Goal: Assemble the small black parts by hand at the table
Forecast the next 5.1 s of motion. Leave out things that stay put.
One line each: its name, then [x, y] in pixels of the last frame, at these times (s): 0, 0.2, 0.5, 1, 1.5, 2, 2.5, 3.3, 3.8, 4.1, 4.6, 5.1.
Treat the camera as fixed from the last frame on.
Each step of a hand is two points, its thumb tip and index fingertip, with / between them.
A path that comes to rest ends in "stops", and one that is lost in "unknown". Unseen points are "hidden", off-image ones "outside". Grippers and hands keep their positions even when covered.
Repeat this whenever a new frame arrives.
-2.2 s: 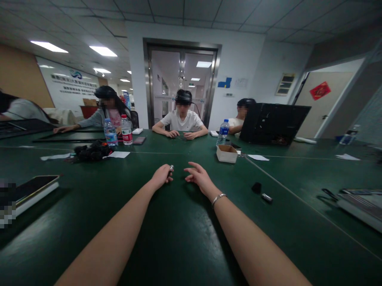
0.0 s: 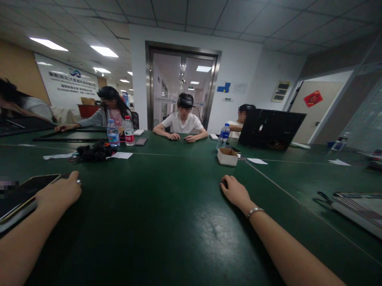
black and silver fitting: [79, 182] [80, 185] [81, 184] [76, 187] [70, 190] stops
black plastic cap: [226, 184] [197, 181] [181, 181] [181, 181] [184, 178] [201, 174] [192, 174] [189, 174] stops
left hand: [79, 182]/[77, 182] [81, 182]/[77, 186] [80, 184]/[79, 185] [75, 186]/[70, 186] [124, 183]/[124, 175] [199, 192]/[200, 186] [180, 175]/[179, 177] [184, 175]/[183, 172] [184, 173]/[181, 173] [184, 173]/[181, 175] [184, 172]/[180, 173] [185, 173]/[182, 170]
right hand: [222, 183]/[223, 183] [194, 182]/[194, 180] [178, 183]/[178, 182] [178, 184]/[177, 178] [179, 178]/[179, 177] [199, 165]/[203, 168] [185, 176]/[188, 173] [186, 176]/[185, 171] [187, 176]/[187, 171] [187, 177]/[186, 171] [187, 177]/[186, 171] [189, 171]/[187, 172]

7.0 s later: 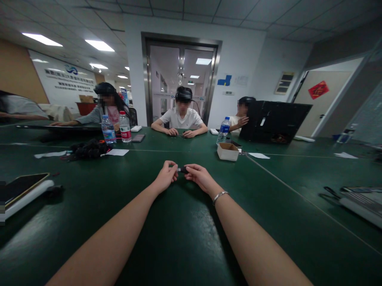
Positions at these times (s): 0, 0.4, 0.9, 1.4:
left hand: [178, 167]/[175, 165] [181, 169]/[179, 171] stops

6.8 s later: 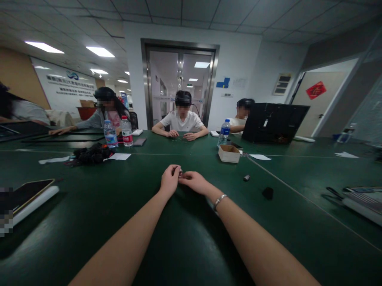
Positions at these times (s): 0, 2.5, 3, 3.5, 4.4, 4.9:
black and silver fitting: [180, 173] [178, 169] [185, 171] [187, 171] stops

